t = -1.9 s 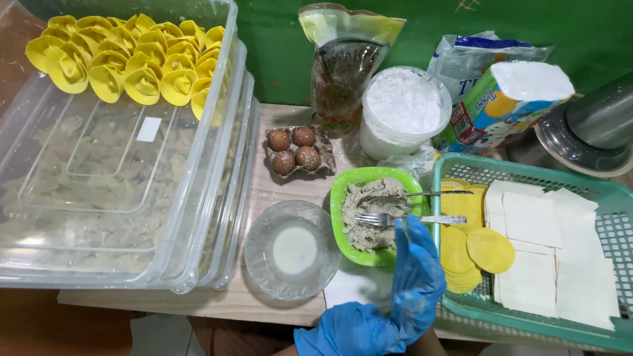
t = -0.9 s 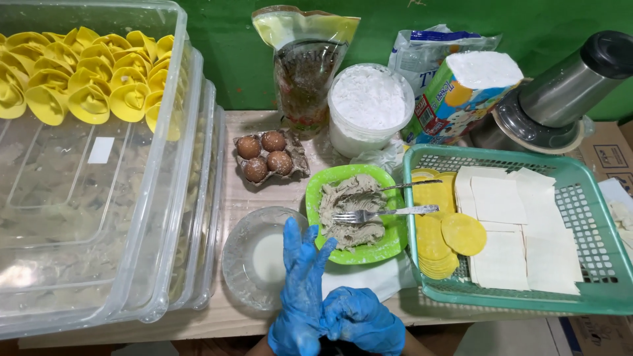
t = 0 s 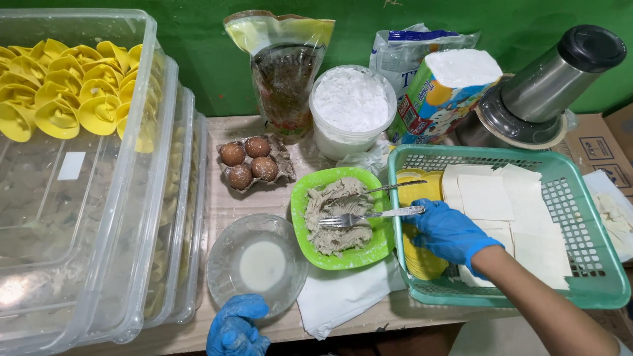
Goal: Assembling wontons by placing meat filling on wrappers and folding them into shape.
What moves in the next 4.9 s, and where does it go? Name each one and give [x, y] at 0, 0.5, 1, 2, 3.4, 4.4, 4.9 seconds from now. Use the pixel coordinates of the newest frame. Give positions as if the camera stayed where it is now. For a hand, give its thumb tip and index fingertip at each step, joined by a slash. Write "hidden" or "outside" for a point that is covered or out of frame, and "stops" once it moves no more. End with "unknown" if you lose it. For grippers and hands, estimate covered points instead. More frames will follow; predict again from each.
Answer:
round yellow wonton wrapper: hidden hidden hidden [278, 279] [269, 230] [285, 247] [287, 247]
metal fork: [371, 216] [371, 216] [371, 216] [371, 216] [342, 221] [382, 188] [373, 204]
left hand: [239, 322]/[258, 318] [258, 314]/[228, 286] [253, 308]/[236, 281] [261, 271]/[276, 245] [255, 222]/[275, 205] [273, 237]/[293, 226] [275, 236]/[293, 224]
right hand: [414, 241]/[409, 227] [418, 241]/[413, 227] [416, 225]/[426, 227] [320, 243]/[304, 222] [357, 227]/[360, 227] [360, 212]/[344, 209] [385, 200]/[357, 202]

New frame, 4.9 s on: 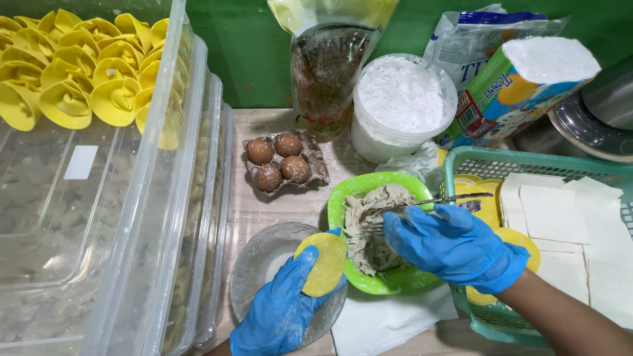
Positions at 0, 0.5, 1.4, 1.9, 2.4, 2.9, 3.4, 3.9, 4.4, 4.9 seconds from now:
round yellow wonton wrapper: [321, 263] [320, 263] [324, 265] [321, 261] [320, 255] [335, 268] [341, 278] [344, 279] [342, 281] [333, 275]
metal fork: [420, 217] [436, 213] [407, 224] [407, 230] [392, 231] [403, 243] [409, 266] [419, 260] [431, 251] [431, 244]
left hand: [310, 252]/[328, 236] [308, 251]/[325, 237] [309, 249]/[326, 243] [300, 243]/[324, 236] [303, 246]/[323, 231] [316, 253]/[348, 246] [329, 267]/[356, 248] [330, 270]/[353, 254] [328, 266]/[353, 258] [317, 261]/[364, 237]
right hand: [436, 213]/[401, 214] [402, 219]/[418, 233] [393, 236]/[380, 227] [396, 243]/[386, 251] [408, 226]/[399, 230] [369, 251]/[385, 261] [356, 265]/[404, 267] [356, 266]/[415, 259] [363, 261]/[419, 258] [370, 249]/[405, 252]

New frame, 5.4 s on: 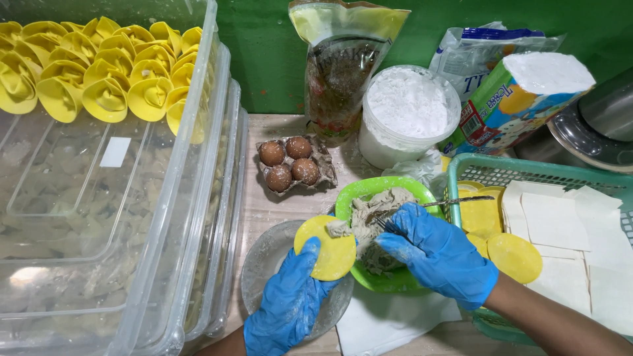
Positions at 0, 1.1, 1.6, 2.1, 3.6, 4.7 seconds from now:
round yellow wonton wrapper: [326, 247] [327, 252] [330, 254] [328, 254] [344, 268] [347, 273]
metal fork: [398, 224] [362, 251] [366, 253] [385, 239] [447, 222] [447, 222]
left hand: [312, 243]/[332, 224] [325, 251]/[337, 222] [322, 251]/[337, 231] [319, 248]/[334, 231] [355, 282]/[361, 251] [342, 288]/[357, 269]
right hand: [383, 241]/[398, 245] [376, 270]/[356, 260] [376, 269]/[395, 274] [393, 258]/[397, 259] [366, 253]/[366, 225] [380, 283]/[358, 266]

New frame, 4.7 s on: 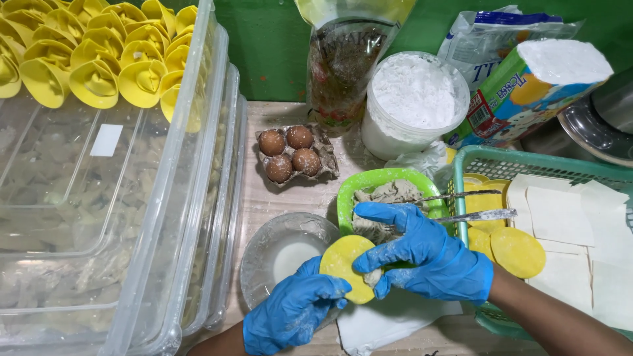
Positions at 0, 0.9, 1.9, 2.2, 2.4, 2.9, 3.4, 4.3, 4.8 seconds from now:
round yellow wonton wrapper: [349, 268] [345, 258] [354, 263] [331, 234] [328, 232] [333, 238] [334, 240] [341, 247] [328, 234]
left hand: [343, 283]/[358, 263] [358, 279]/[373, 256] [363, 284]/[374, 258] [340, 256]/[346, 229] [340, 257]/[347, 224] [327, 250]/[343, 224] [327, 248]/[345, 230] [333, 253]/[352, 233] [323, 244]/[336, 224]
right hand: [383, 278]/[361, 261] [365, 279]/[359, 255] [383, 255]/[358, 242] [405, 237]/[386, 222] [387, 255]/[374, 232] [362, 258]/[347, 245] [365, 285]/[348, 274] [380, 235]/[364, 241] [396, 226]/[371, 218]

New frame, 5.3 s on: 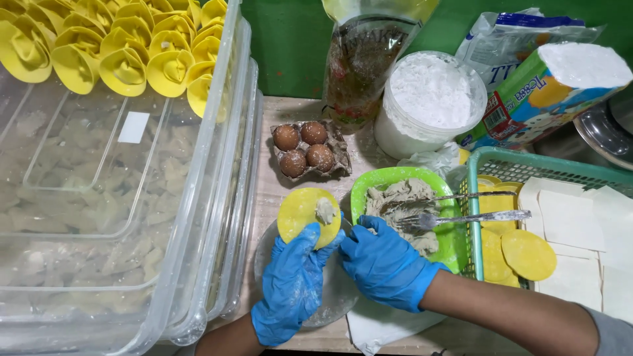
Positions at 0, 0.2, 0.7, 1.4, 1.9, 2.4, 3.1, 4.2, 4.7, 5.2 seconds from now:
round yellow wonton wrapper: [310, 218] [309, 217] [333, 230] [328, 230] [332, 231] [346, 244] [350, 231] [347, 244] [354, 245] [356, 241]
left hand: [309, 233]/[306, 205] [299, 226]/[307, 203] [321, 233]/[335, 212] [316, 234]/[328, 211] [321, 235]/[331, 213] [338, 238]/[351, 224] [351, 251]/[353, 212] [359, 250]/[364, 232] [363, 256]/[369, 231] [353, 248]/[354, 241]
right hand: [350, 257]/[348, 259] [354, 267]/[352, 272] [380, 226]/[356, 208] [367, 250]/[345, 241] [381, 232]/[360, 225] [383, 250]/[380, 238] [376, 245]/[378, 237] [362, 244]/[360, 242] [366, 243]/[373, 248] [369, 241]/[361, 224]

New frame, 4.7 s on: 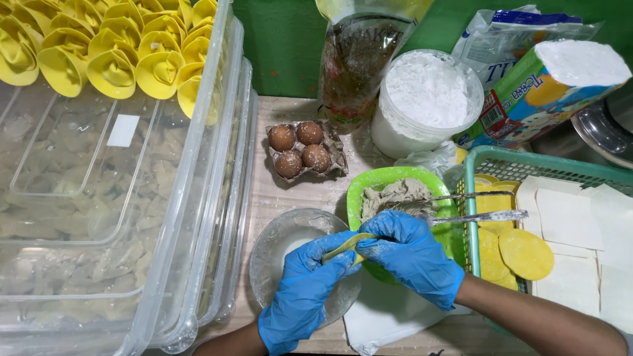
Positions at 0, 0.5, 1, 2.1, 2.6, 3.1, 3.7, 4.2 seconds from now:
round yellow wonton wrapper: [348, 246] [350, 242] [346, 249] [346, 267] [348, 261] [351, 269] [324, 231] [334, 247]
left hand: [357, 258]/[363, 233] [348, 250]/[349, 242] [342, 250]/[339, 240] [339, 248]/[339, 234] [339, 246]/[346, 235] [347, 253]/[350, 242] [299, 223]/[308, 199] [323, 237]/[330, 212]
right hand: [361, 244]/[368, 249] [363, 242]/[356, 225] [362, 248]/[355, 212] [368, 247]/[348, 238] [363, 249]/[358, 240] [355, 258]/[360, 242] [345, 262]/[326, 244] [360, 249]/[342, 232]

